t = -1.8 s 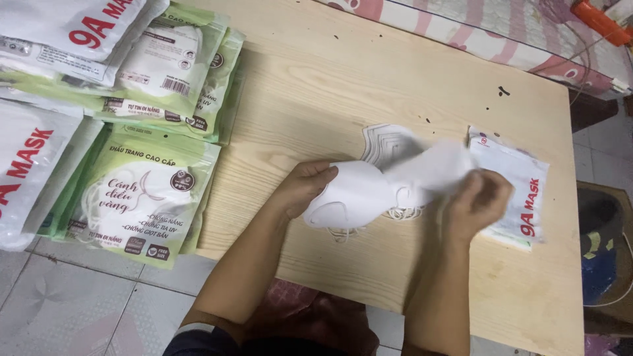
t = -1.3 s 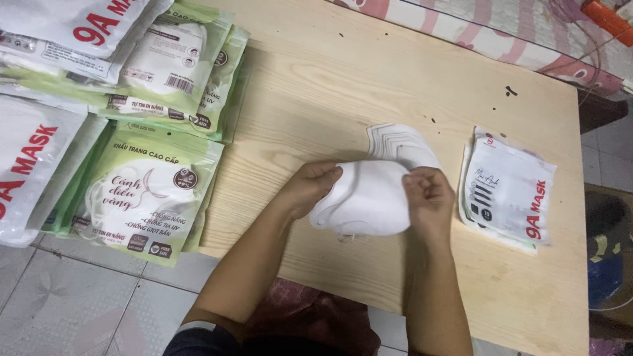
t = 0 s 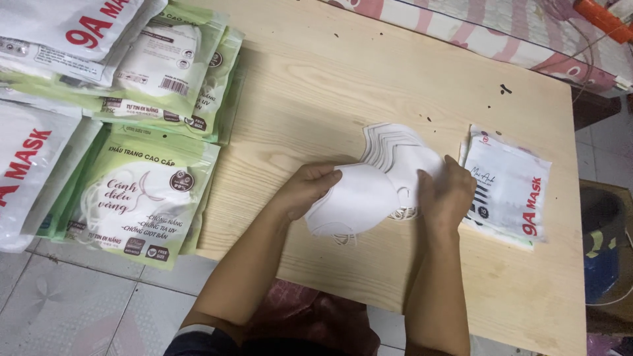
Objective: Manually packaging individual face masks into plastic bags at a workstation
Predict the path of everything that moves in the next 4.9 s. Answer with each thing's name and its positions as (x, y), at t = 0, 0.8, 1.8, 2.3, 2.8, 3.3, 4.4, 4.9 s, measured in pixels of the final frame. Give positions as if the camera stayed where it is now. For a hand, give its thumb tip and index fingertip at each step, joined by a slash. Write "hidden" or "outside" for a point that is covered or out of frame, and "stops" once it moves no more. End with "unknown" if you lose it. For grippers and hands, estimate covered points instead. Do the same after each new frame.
white face mask: (415, 174) (359, 197) hidden hidden hidden hidden hidden hidden
white face mask: hidden hidden (410, 171) (413, 173) (426, 179) (357, 201) (355, 210) (346, 204)
right hand: (420, 170)/(446, 155) (388, 179)/(393, 178) (407, 173)/(442, 155) (420, 167)/(443, 154) (474, 174)/(475, 174) (387, 181)/(388, 173) (386, 181)/(386, 177) (378, 182)/(379, 176)

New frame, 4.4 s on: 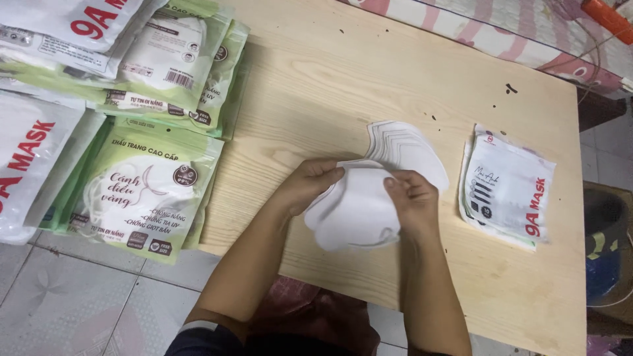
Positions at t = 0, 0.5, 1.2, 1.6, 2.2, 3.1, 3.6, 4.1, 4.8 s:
white face mask: hidden hidden (412, 168) (416, 169) (428, 179) (354, 199) hidden hidden hidden
left hand: (344, 170)/(352, 170) (349, 175)/(356, 175) (344, 172)/(350, 171) (343, 171)/(350, 169) (341, 169)/(346, 167) (347, 171)/(353, 167) (344, 170)/(350, 165) (342, 168)/(345, 161) (339, 166)/(340, 161)
right hand: (390, 180)/(391, 176) (382, 180)/(383, 175) (407, 173)/(449, 149) (419, 172)/(450, 156) (486, 174)/(486, 174) (383, 176)/(383, 177) (412, 169)/(445, 153) (412, 172)/(453, 152) (437, 167)/(454, 164)

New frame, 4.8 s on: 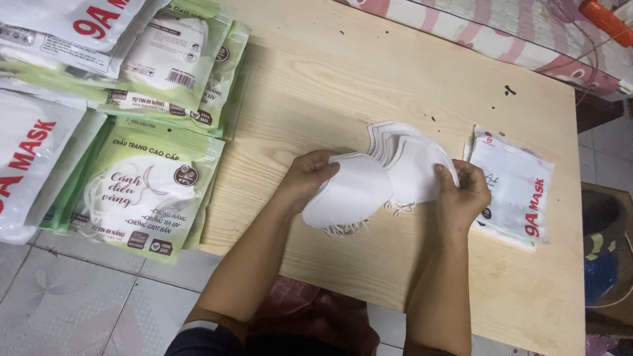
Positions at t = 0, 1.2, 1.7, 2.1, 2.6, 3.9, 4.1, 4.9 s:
white face mask: (419, 170) (357, 196) hidden hidden hidden hidden hidden hidden
right hand: (438, 166)/(455, 163) (378, 175)/(383, 174) (422, 160)/(423, 160) (407, 168)/(451, 149) (426, 163)/(448, 152) (428, 159)/(434, 157) (409, 170)/(443, 155) (444, 164)/(449, 165)

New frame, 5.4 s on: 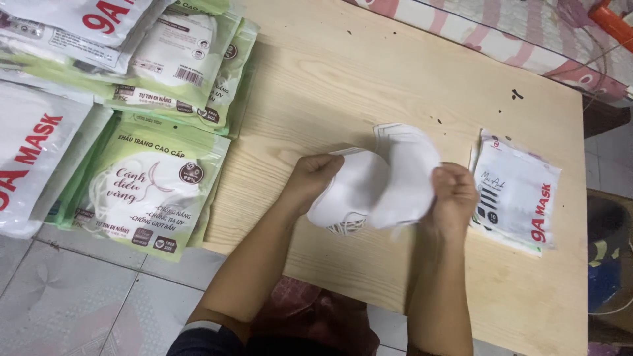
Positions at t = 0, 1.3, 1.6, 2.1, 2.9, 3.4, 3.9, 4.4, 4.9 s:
white face mask: hidden (412, 162) (428, 164) (373, 186) hidden hidden hidden hidden hidden
white face mask: hidden hidden hidden hidden (414, 157) (416, 164) (447, 178) (369, 182) (366, 185)
left hand: (344, 157)/(349, 164) (337, 156)/(339, 159) (333, 156)/(333, 152) (342, 158)/(350, 155) (338, 158)/(344, 157) (342, 157)/(346, 156) (342, 158)/(344, 158) (338, 157)/(345, 156) (330, 156)/(339, 156)
right hand: (443, 171)/(448, 171) (411, 167)/(450, 153) (468, 166)/(473, 165) (409, 167)/(414, 165) (416, 168)/(450, 155) (438, 165)/(447, 164) (485, 171)/(490, 171) (407, 170)/(413, 160) (400, 173)/(404, 164)

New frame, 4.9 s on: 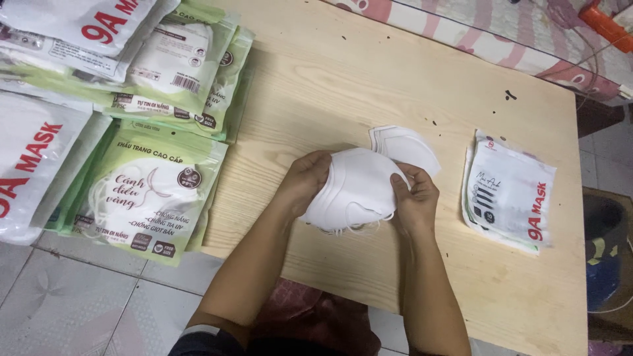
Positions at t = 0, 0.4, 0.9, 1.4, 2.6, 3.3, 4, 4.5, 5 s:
bunch of white face masks: (352, 190) (350, 189) (350, 190) (350, 190) (339, 195) (347, 191) (344, 194) (343, 194) (338, 198)
white face mask: hidden hidden hidden (407, 160) (378, 182) (350, 190) hidden hidden hidden
white face mask: hidden hidden hidden hidden hidden (406, 152) (404, 156) (411, 161) (371, 183)
left hand: (326, 159)/(335, 159) (332, 159)/(338, 157) (338, 161)/(343, 159) (337, 162)/(343, 160) (337, 162)/(340, 161) (337, 162)/(339, 161) (333, 165)/(341, 152) (334, 172)/(342, 166) (341, 165)/(343, 164)
right hand: (396, 175)/(399, 166) (406, 172)/(407, 167) (399, 169)/(401, 165) (421, 164)/(425, 161) (395, 173)/(408, 169) (383, 171)/(391, 173) (402, 154)/(437, 132) (445, 154)/(449, 153) (401, 163)/(405, 159)

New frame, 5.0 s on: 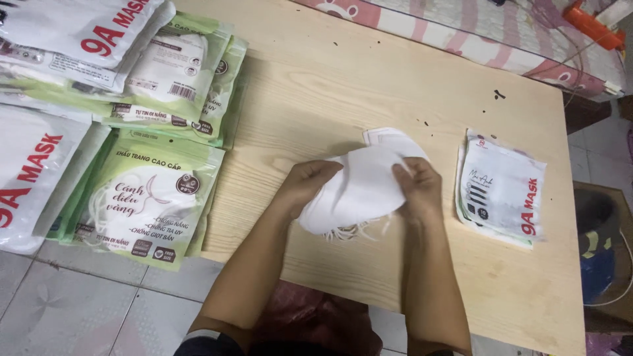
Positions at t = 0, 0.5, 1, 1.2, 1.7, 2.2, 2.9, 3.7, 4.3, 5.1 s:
fanned pile of white masks: (393, 142) (393, 142) (393, 142) (393, 142) (393, 142) (393, 142) (393, 142) (393, 142) (393, 142) (407, 173)
white face mask: hidden (398, 160) (403, 163) (407, 166) (416, 182) (354, 194) hidden hidden hidden hidden
white face mask: hidden hidden hidden hidden hidden (403, 158) (403, 158) (370, 188) (348, 193) hidden
right hand: (397, 163)/(401, 159) (415, 154)/(421, 154) (418, 158)/(434, 149) (428, 159)/(434, 153) (448, 161)/(450, 158) (377, 171)/(376, 169) (407, 165)/(439, 152) (389, 175)/(392, 173) (398, 165)/(397, 160) (415, 160)/(424, 155)

